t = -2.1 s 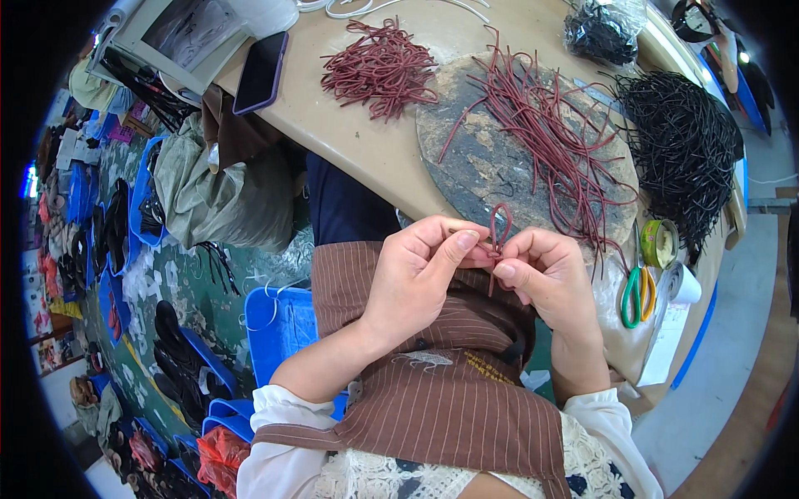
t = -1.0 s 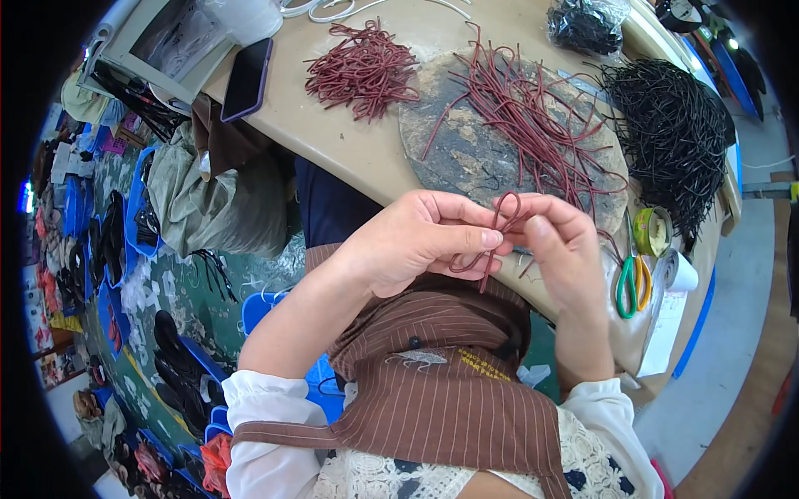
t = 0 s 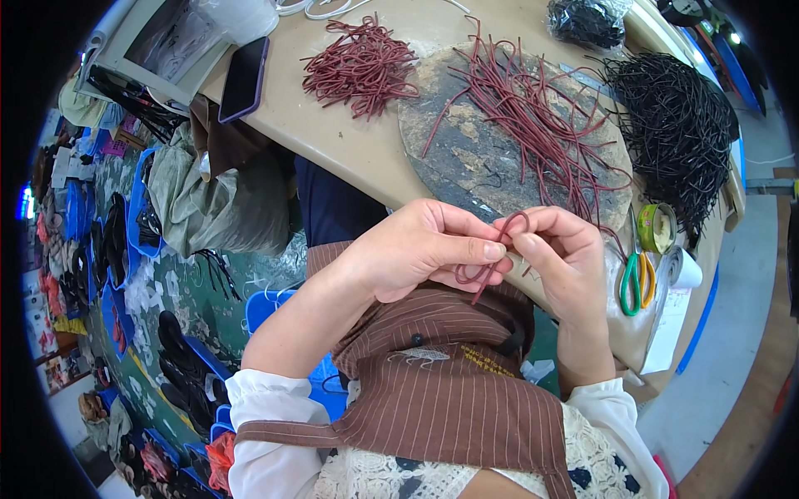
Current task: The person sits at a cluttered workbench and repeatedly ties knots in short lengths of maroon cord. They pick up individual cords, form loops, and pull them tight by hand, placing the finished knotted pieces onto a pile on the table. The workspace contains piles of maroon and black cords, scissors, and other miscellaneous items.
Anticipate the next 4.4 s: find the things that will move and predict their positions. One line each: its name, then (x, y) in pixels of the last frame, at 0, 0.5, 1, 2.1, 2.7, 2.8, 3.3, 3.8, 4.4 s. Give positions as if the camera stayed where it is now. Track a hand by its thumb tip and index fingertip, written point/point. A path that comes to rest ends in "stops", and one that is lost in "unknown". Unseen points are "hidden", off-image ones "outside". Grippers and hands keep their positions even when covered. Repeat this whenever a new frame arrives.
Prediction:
maroon cord: hidden hidden hidden (497, 229) (484, 230) (476, 221) (497, 232) (513, 247) (491, 237)
left hand: (496, 247)/(506, 245) (408, 146)/(411, 143) (497, 154)/(508, 134) (479, 225)/(487, 215) (480, 219)/(492, 221) (469, 208)/(481, 206) (487, 244)/(503, 236) (492, 272)/(481, 207) (481, 253)/(486, 216)
right hand: (531, 229)/(516, 227) (531, 174)/(528, 167) (539, 139)/(545, 137) (518, 210)/(493, 220) (492, 205)/(489, 179) (475, 229)/(474, 178) (515, 221)/(517, 212) (555, 241)/(558, 232) (508, 289)/(497, 263)

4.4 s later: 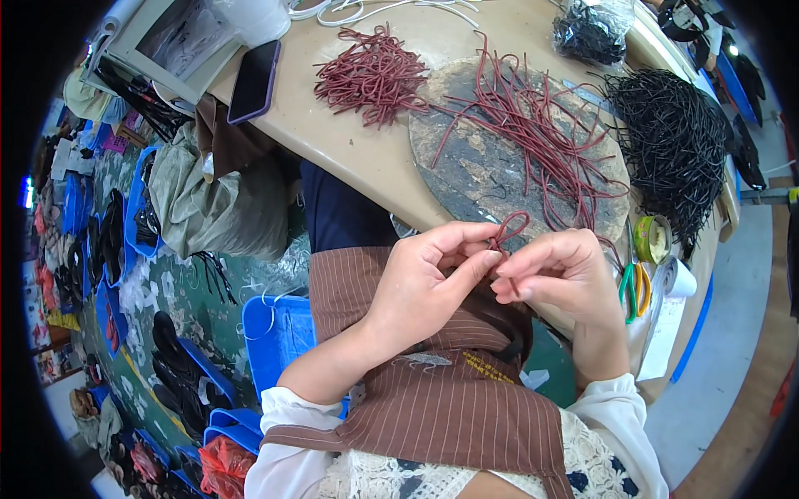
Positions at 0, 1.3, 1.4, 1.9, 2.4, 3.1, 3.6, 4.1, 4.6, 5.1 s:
maroon cord: (498, 245) (496, 238) (492, 238) (503, 243) (513, 265) (512, 242) (511, 249) (504, 259) hidden hidden
left hand: (488, 260)/(493, 225) (472, 225)/(487, 225) (473, 222)/(484, 221) (474, 226)/(479, 222) (513, 255)/(516, 268) (511, 230)/(517, 234) (514, 245)/(520, 252) (499, 250)/(507, 256) (418, 109)/(417, 87) (508, 205)/(527, 191)
right hand: (514, 293)/(504, 269) (489, 253)/(513, 237) (494, 253)/(512, 240) (515, 250)/(507, 249) (527, 243)/(523, 239) (534, 233)/(527, 221) (538, 240)/(528, 230) (534, 246)/(522, 239) (507, 128)/(506, 116) (565, 227)/(550, 223)

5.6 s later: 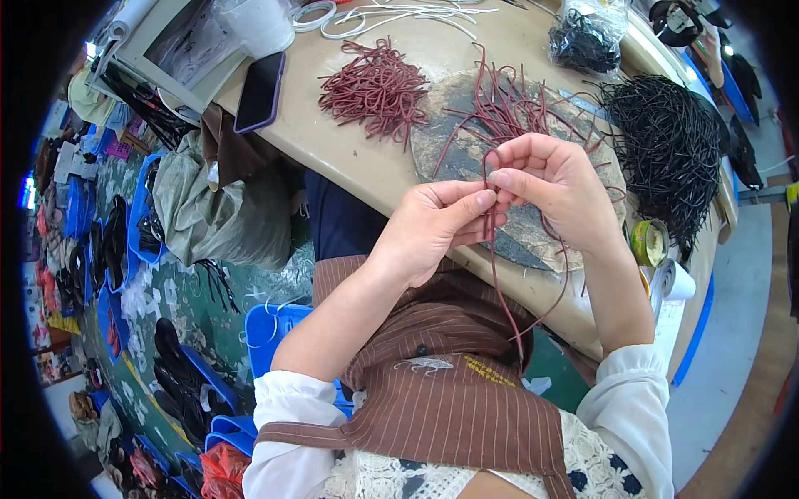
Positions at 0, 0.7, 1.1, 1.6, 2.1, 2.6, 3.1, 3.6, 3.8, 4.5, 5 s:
maroon cord: (489, 210) (491, 244) (515, 215) (527, 260) (514, 233) (499, 235) (502, 243) (507, 237) (498, 237) (488, 238) (512, 245)
left hand: (486, 192)/(501, 195) (484, 237)/(498, 236) (511, 220)/(521, 205) (531, 296)/(500, 180) (510, 251)/(514, 220) (486, 240)/(497, 231) (480, 236)/(501, 240) (483, 226)/(501, 225) (480, 217)/(493, 216) (442, 226)/(467, 233) (508, 239)/(517, 250)
right hand: (501, 177)/(495, 166) (533, 246)/(533, 237) (529, 215)/(535, 205) (540, 248)/(539, 238) (548, 272)/(545, 249) (502, 258)/(510, 255) (506, 260)/(523, 257) (503, 249)/(521, 233) (509, 251)/(510, 243) (513, 244)/(506, 238) (544, 204)/(526, 196)

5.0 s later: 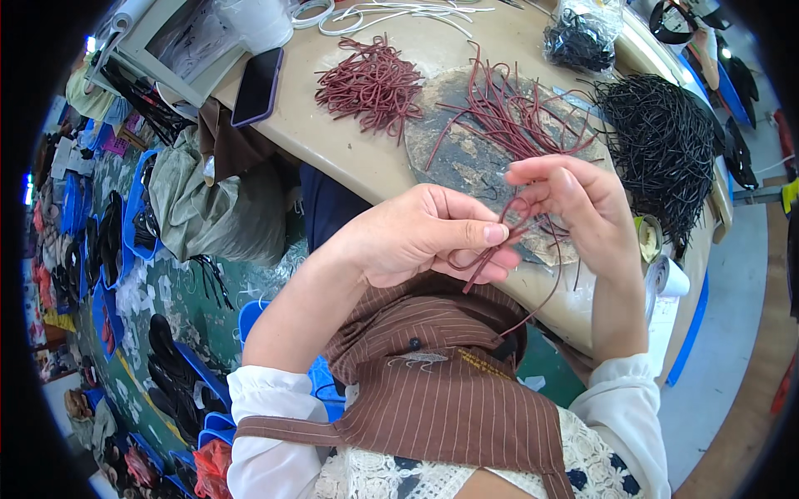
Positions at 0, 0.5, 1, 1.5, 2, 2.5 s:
maroon cord: (503, 237) (512, 243) (393, 131) stops
maroon cord: (552, 292) (552, 292) (549, 298) (517, 219) (483, 211) (455, 219)
left hand: (499, 228)/(508, 240) (506, 228)/(514, 239) (406, 108)/(390, 80) (481, 220)/(499, 198) (462, 189)/(477, 182) (457, 195)/(466, 186)
right hand: (535, 193)/(517, 187) (545, 219)/(525, 215) (565, 301)/(554, 289) (543, 235)/(534, 233) (492, 187)/(477, 182) (462, 186)/(460, 159)

